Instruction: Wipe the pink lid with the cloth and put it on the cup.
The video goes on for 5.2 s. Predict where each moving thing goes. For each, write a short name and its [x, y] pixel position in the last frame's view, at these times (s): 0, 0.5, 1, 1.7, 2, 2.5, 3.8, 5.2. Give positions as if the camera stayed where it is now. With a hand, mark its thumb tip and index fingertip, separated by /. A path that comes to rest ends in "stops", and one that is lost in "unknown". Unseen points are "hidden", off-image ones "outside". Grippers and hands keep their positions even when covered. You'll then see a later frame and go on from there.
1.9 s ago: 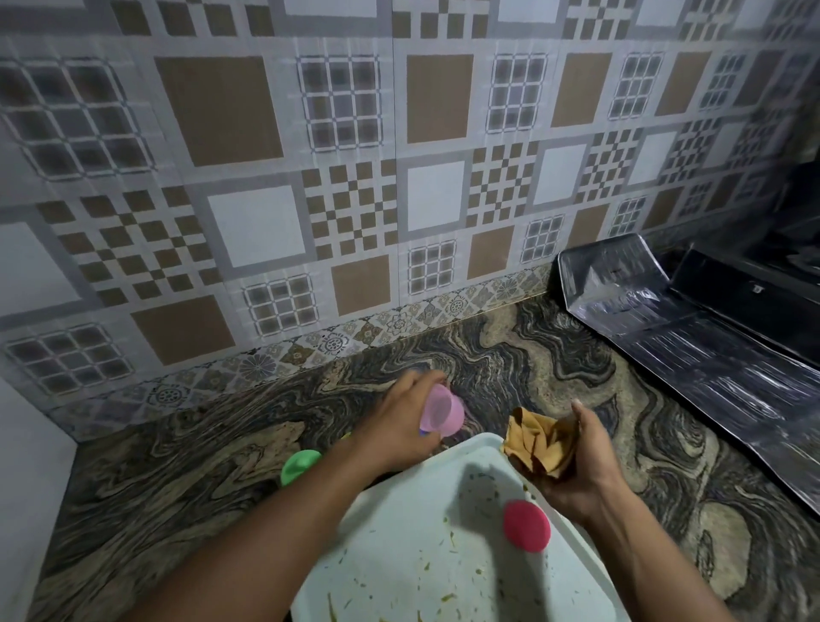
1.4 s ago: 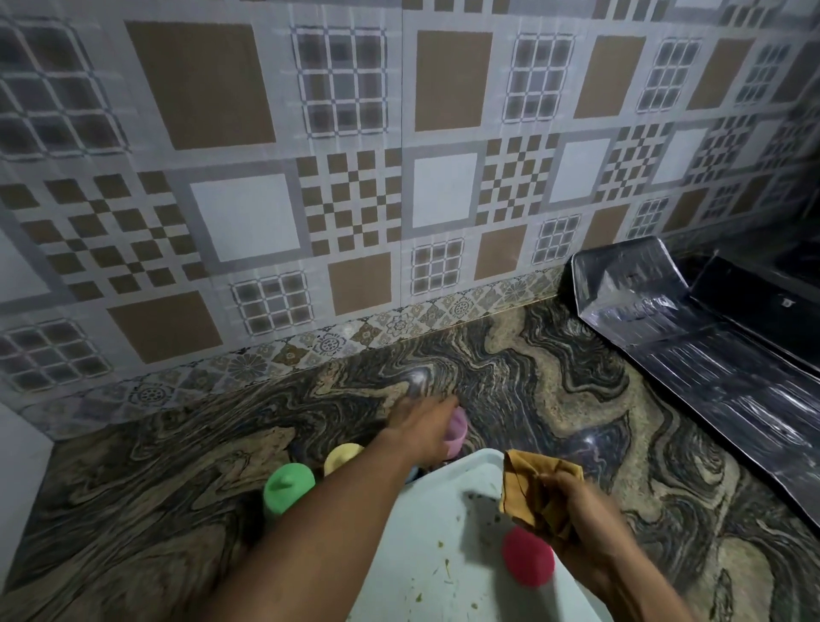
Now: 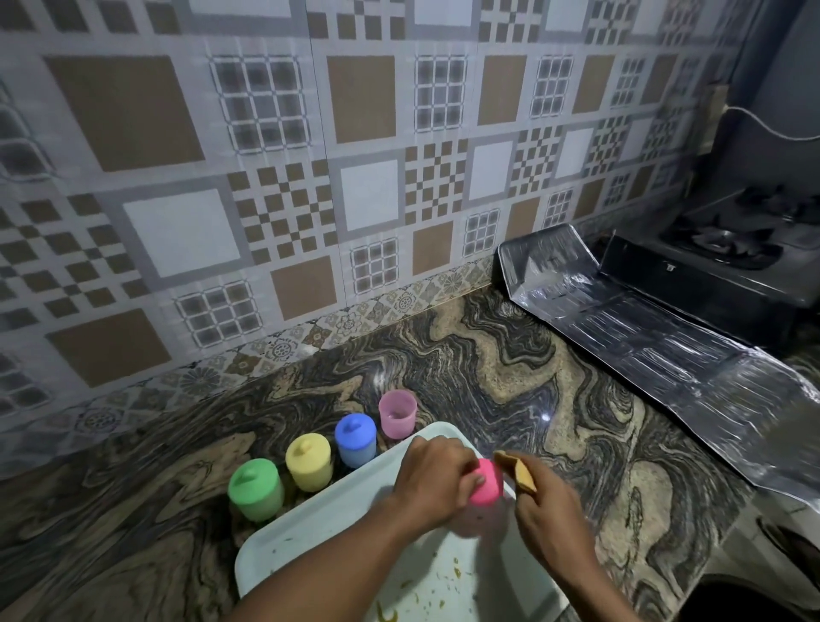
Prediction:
bright pink lid: [484, 482] [438, 443] [447, 469] [452, 474] [453, 467] [455, 439] [443, 450] [426, 458]
mustard-yellow cloth: [519, 472] [496, 464] [464, 482] [469, 473] [468, 455] [469, 426] [456, 436] [444, 446]
left hand: [481, 468]/[473, 466] [434, 439]/[419, 449] [431, 416]/[431, 427] [449, 448]/[445, 454] [450, 439]/[445, 456] [448, 416]/[447, 436] [427, 373]/[432, 413] [423, 385]/[430, 426]
right hand: [522, 501]/[492, 458] [494, 465]/[477, 448] [454, 436]/[455, 446] [460, 443]/[462, 447] [464, 436]/[461, 437] [465, 410]/[461, 416] [451, 412]/[452, 425] [431, 425]/[437, 436]

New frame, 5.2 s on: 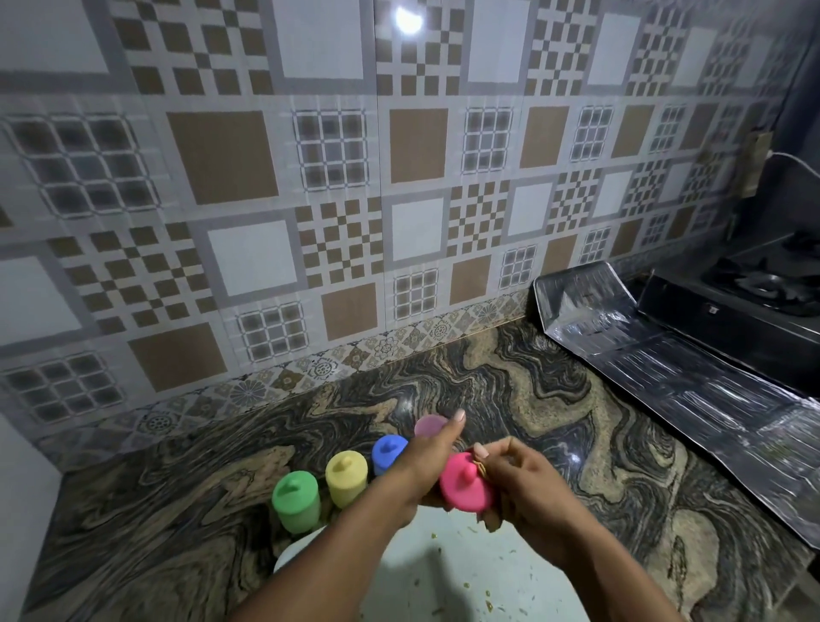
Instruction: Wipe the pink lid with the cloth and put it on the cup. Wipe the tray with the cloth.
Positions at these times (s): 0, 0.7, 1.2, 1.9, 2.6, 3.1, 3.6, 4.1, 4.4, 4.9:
bright pink lid: [466, 482] [474, 465] [430, 426] [440, 430] [439, 433] [435, 430] stops
mustard-yellow cloth: [484, 472] [492, 452] [495, 481] [487, 482] [485, 486] [469, 514] [447, 556] [430, 615] [408, 585] [306, 578]
left hand: [464, 411]/[468, 452] [472, 463]/[483, 444] [428, 421]/[422, 419] [442, 420]/[437, 417] [438, 424]/[435, 422] [433, 419]/[429, 411] [351, 482]/[355, 482] [293, 605]/[288, 609] outside outside
right hand: [473, 449]/[477, 461] [491, 433]/[490, 449] [518, 433]/[474, 457] [492, 437]/[462, 463] [494, 437]/[460, 464] [487, 512]/[459, 514] [446, 544]/[429, 534] [444, 616]/[418, 600] [435, 572]/[413, 579] [342, 593]/[319, 571]

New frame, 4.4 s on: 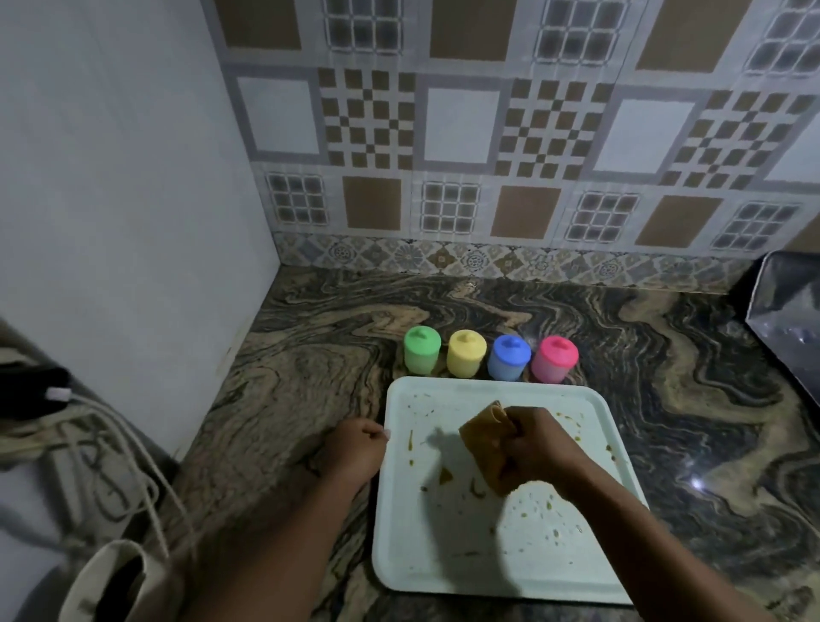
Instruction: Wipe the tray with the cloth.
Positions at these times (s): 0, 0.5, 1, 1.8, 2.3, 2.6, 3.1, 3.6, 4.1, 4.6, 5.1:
mustard-yellow cloth: [488, 444] [410, 403] [404, 480] [425, 407] [438, 561] [405, 543] [495, 574] [477, 395] [490, 529] [399, 572] [485, 589]
left hand: [388, 428]/[389, 437] [388, 431]/[386, 437] [388, 429]/[385, 436] [387, 428]/[385, 436] [389, 426]/[385, 435] [387, 430]/[382, 444] [388, 432]/[381, 444] [417, 452]/[408, 419] [411, 466]/[406, 427] [385, 474]/[411, 429] [385, 478]/[410, 430]
right hand: [515, 448]/[494, 443] [431, 426]/[420, 404] [413, 521]/[396, 493] [445, 416]/[421, 403] outside/[428, 592] [428, 554]/[403, 532] outside/[491, 589] [502, 404]/[481, 394] [514, 590]/[488, 553] [428, 591]/[405, 566] outside/[493, 603]

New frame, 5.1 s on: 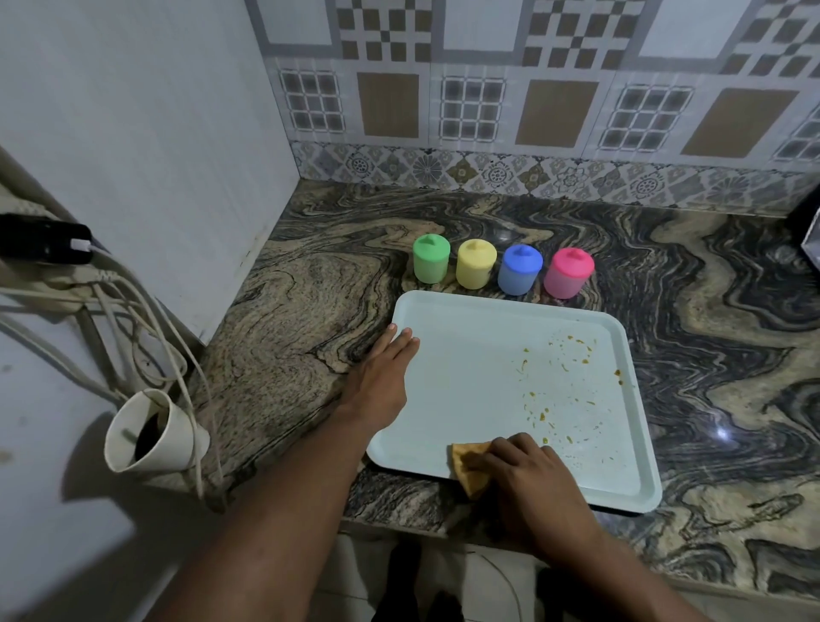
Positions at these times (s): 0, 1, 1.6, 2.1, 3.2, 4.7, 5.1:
mustard-yellow cloth: [469, 464] [516, 368] [575, 379] [565, 340] [596, 332] [590, 370] [609, 421]
left hand: [388, 372]/[414, 332] [467, 371]/[459, 331] [490, 365]/[484, 323] [507, 378]/[496, 336] stops
right hand: [503, 516]/[475, 476] [523, 398]/[512, 382] [593, 402]/[574, 381] [577, 363]/[561, 344] [609, 346]/[602, 337] [601, 390]/[592, 380] [633, 420]/[611, 404]

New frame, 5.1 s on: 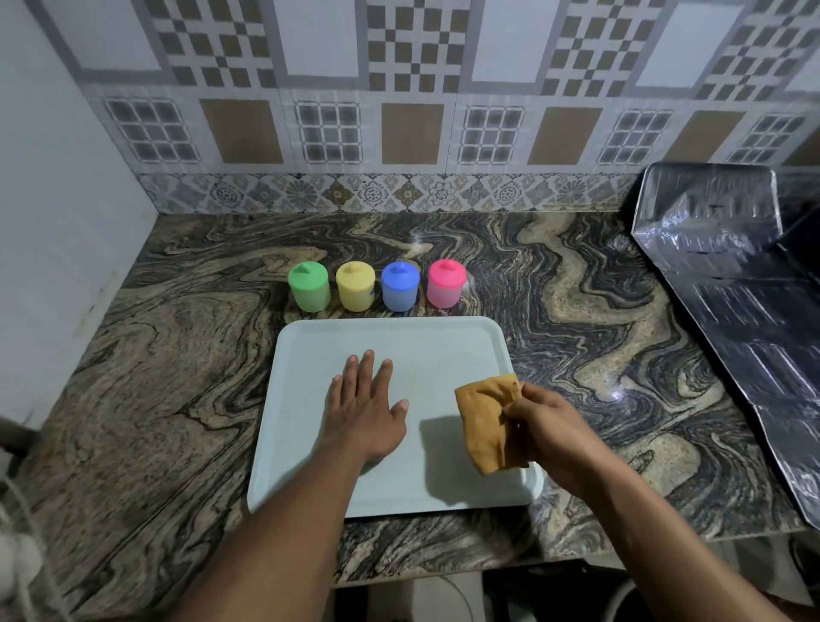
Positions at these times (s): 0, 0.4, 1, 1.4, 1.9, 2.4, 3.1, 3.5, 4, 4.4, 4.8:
mustard-yellow cloth: [491, 422] [471, 409] [474, 370] [483, 327] [518, 425] [500, 384] [498, 456] [461, 321] [491, 433] [505, 413] [487, 364]
left hand: [400, 397]/[384, 355] [400, 397]/[383, 355] [400, 397]/[383, 355] [399, 397]/[382, 355] [399, 395]/[382, 354] [399, 396]/[383, 354] [400, 395]/[383, 354] [400, 395]/[383, 354] [399, 395]/[383, 354] [397, 395]/[384, 355] [283, 370]/[276, 371]
right hand: [510, 417]/[490, 406] [482, 401]/[488, 380] [498, 394]/[479, 372] [494, 351]/[477, 334] [532, 473]/[517, 428] [526, 405]/[500, 387] [526, 527]/[491, 483] [484, 345]/[466, 334] [513, 481]/[484, 442] [521, 417]/[495, 403] [496, 370]/[481, 354]

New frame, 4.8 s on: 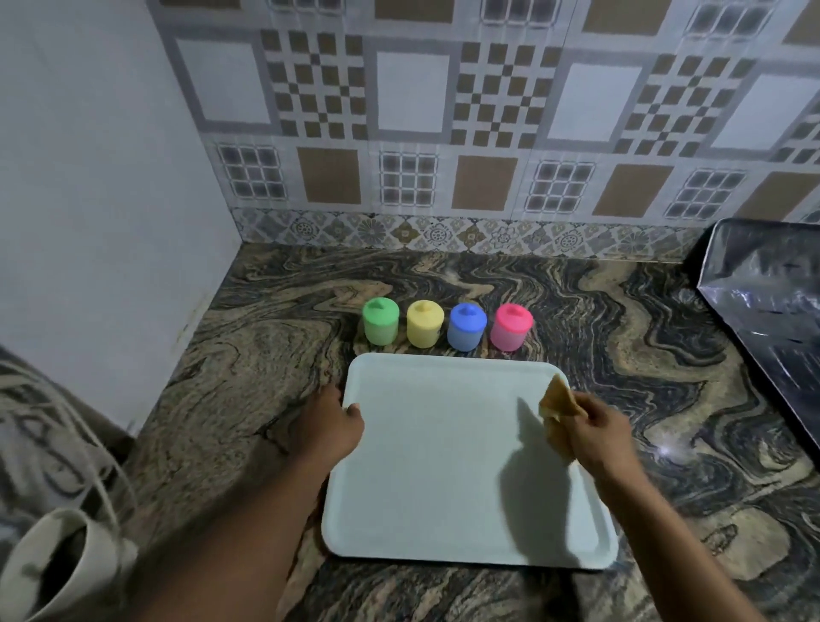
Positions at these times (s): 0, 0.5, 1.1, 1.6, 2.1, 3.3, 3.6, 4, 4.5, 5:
mustard-yellow cloth: [559, 414] [469, 372] [354, 470] [360, 481] [464, 539] [536, 546] [553, 387] [574, 493] [566, 496] [478, 386]
left hand: [354, 401]/[345, 401] [349, 406]/[344, 411] [340, 405]/[342, 413] [345, 418]/[337, 432] [340, 458]/[328, 441] [460, 478]/[441, 431] [460, 478]/[442, 431] [460, 478]/[440, 431] [473, 458]/[440, 418] [484, 420]/[482, 409]
right hand: [568, 421]/[552, 403] [469, 399]/[468, 383] [352, 513]/[337, 503] [382, 497]/[353, 487] [490, 581]/[470, 570] [575, 570]/[542, 558] [578, 408]/[548, 398] [602, 578]/[581, 545] [596, 491]/[557, 474] [485, 379]/[464, 378]

